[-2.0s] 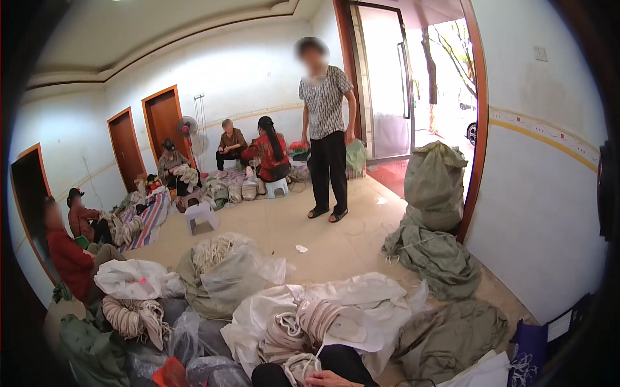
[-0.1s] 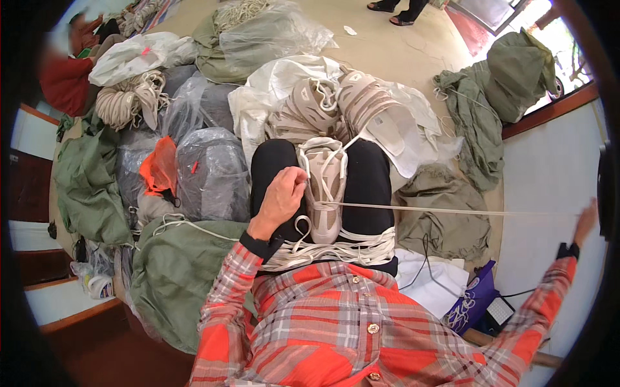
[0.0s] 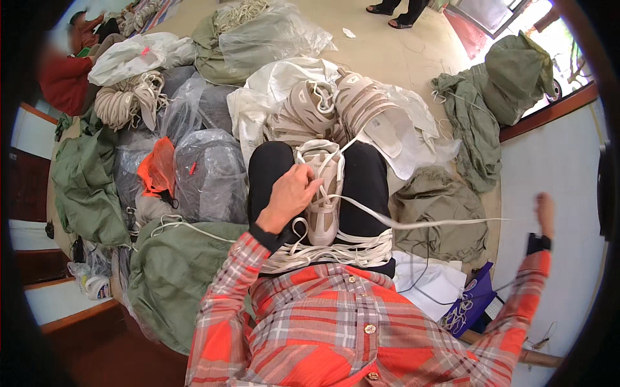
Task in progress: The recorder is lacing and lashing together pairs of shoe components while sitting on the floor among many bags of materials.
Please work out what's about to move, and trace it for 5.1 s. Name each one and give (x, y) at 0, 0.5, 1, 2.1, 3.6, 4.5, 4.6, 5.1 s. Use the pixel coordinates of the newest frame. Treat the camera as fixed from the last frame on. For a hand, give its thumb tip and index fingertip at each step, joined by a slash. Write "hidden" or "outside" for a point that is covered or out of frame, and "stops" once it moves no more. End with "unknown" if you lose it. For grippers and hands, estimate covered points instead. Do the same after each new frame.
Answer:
beige and white shoe upper: (323, 192) (316, 193) (316, 188) (316, 192) (317, 193) (308, 190) stops
flat cream shoelace: (363, 207) (290, 203) (318, 189) (293, 206) (311, 198) (292, 193) (279, 195) (229, 204)
left hand: (311, 181)/(303, 177) (216, 190)/(222, 196) (297, 183)/(308, 169) (245, 216)/(247, 209) (291, 187)/(290, 192) (93, 167)/(96, 159) (51, 173)/(54, 162) (49, 167)/(52, 151)
right hand: (539, 197)/(538, 192) (341, 202)/(345, 203) (336, 199)/(339, 199) (331, 206)/(337, 207) (334, 208)/(335, 204) (342, 236)/(345, 231) (331, 216)/(329, 212) (281, 224)/(284, 220)

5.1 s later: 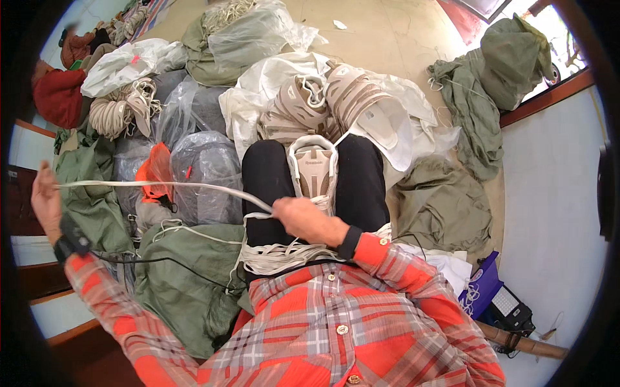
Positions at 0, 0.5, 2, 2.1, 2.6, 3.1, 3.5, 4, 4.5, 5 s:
beige and white shoe upper: (314, 182) (314, 182) (329, 184) stops
flat cream shoelace: (237, 193) (310, 217) (317, 202) (317, 202) (310, 214) (322, 199) (336, 196) (339, 181) (337, 184) (338, 188)
left hand: (58, 151)/(62, 136) (305, 189)/(301, 190) (301, 180)/(293, 188) (300, 181)/(293, 188) (300, 190)/(298, 191) (294, 189)/(297, 179) (324, 202)/(314, 202) (292, 191)/(292, 195) (283, 170)/(284, 170) (303, 201)/(308, 201)
right hand: (290, 215)/(293, 212) (321, 220)/(322, 212) (313, 162)/(313, 153) (312, 157)/(315, 150) (316, 188)/(312, 186) (344, 170)/(343, 158) (395, 118)/(386, 114) (524, 143)/(522, 129) (555, 178)/(554, 169) (566, 191)/(565, 184)

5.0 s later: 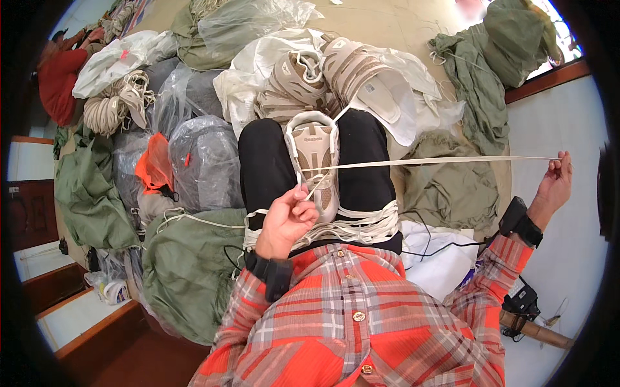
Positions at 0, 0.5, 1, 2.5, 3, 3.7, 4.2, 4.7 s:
flat cream shoelace: (329, 168) (338, 176) (336, 169) (277, 161) (315, 175) stops
left hand: (293, 186)/(299, 186) (303, 189)/(298, 178) (321, 162)/(325, 158) (27, 222)/(29, 224) (253, 108)/(267, 99) (315, 137)/(320, 132) stops
right hand: (569, 159)/(567, 151) (492, 139)/(489, 129) (346, 170)/(345, 165) (333, 144)/(330, 142) unknown

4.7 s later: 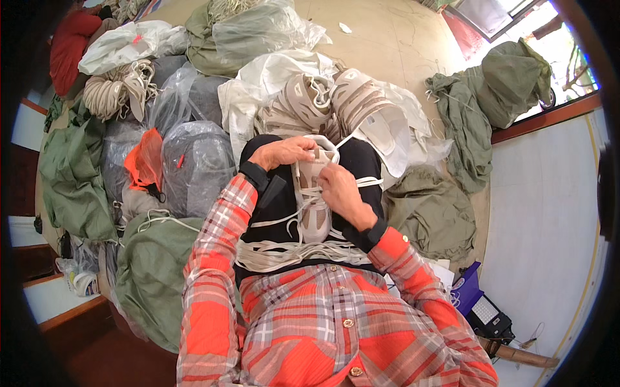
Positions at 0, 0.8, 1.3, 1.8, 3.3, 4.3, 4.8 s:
flat cream shoelace: (313, 193) (309, 191) (320, 190) (313, 186) (257, 210) (301, 196) (302, 198)
left hand: (315, 159)/(319, 157) (315, 162)/(316, 161) (283, 159)/(284, 166) (300, 185)/(307, 181) (116, 209)/(116, 206) (286, 179)/(282, 183) (286, 179)/(283, 182)
right hand: (325, 182)/(324, 181) (315, 181)/(313, 174) (273, 234)/(268, 224) (342, 187)/(340, 185) (274, 214)/(282, 216) (311, 173)/(308, 173) (305, 176)/(300, 178)

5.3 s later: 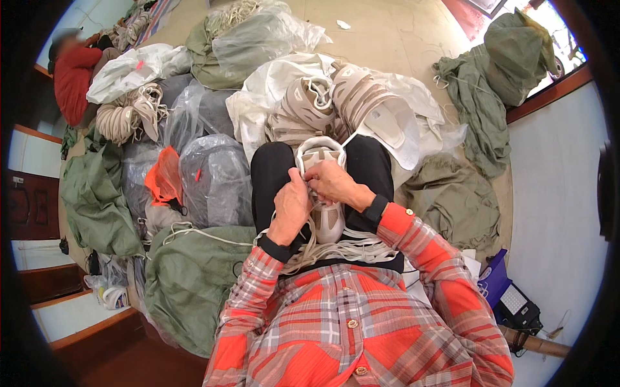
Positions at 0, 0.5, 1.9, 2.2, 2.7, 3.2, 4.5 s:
flat cream shoelace: (316, 202) (309, 200) (343, 186) (340, 185) (337, 186) (317, 174) (286, 177)
left hand: (303, 191)/(297, 178) (296, 188)/(290, 192) (331, 183)/(333, 178) (331, 172)/(331, 168) (332, 172)/(336, 167) (290, 177)/(288, 182) (133, 154)/(138, 148)
right hand: (312, 183)/(307, 183) (315, 174)/(316, 170) (352, 169)/(355, 171) (351, 178)/(351, 172) (349, 172)/(348, 162) (333, 183)/(336, 175) (301, 182)/(303, 179)

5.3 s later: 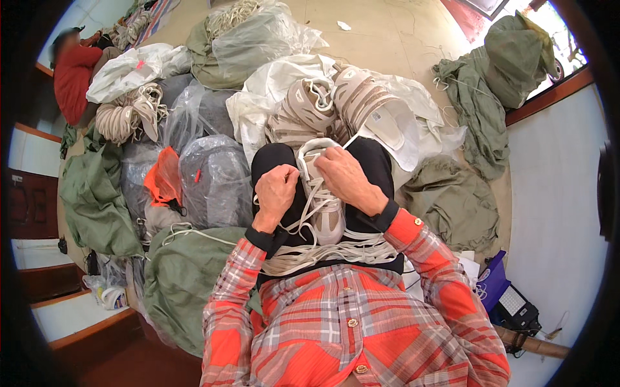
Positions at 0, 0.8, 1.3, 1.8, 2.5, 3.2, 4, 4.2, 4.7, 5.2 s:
flat cream shoelace: (313, 193) (309, 204) (317, 178) (318, 179) (315, 177) (323, 173) (325, 174) (322, 176) (312, 186) (304, 192)
left hand: (297, 172)/(294, 175) (299, 179)/(297, 179) (266, 185)/(274, 185) (280, 188)/(288, 187) (271, 180)/(271, 172) (291, 179)/(283, 185) (319, 215)/(312, 210) (302, 197)/(300, 198) (283, 197)/(289, 192) (211, 231)/(213, 235)
right hand: (322, 169)/(320, 165) (311, 172)/(308, 169) (344, 142)/(346, 140) (366, 127)/(359, 127) (360, 135)/(353, 133) (397, 134)/(392, 133) (400, 157)/(398, 152) (389, 165)/(385, 160) (318, 189)/(313, 190) (322, 186)/(330, 193)

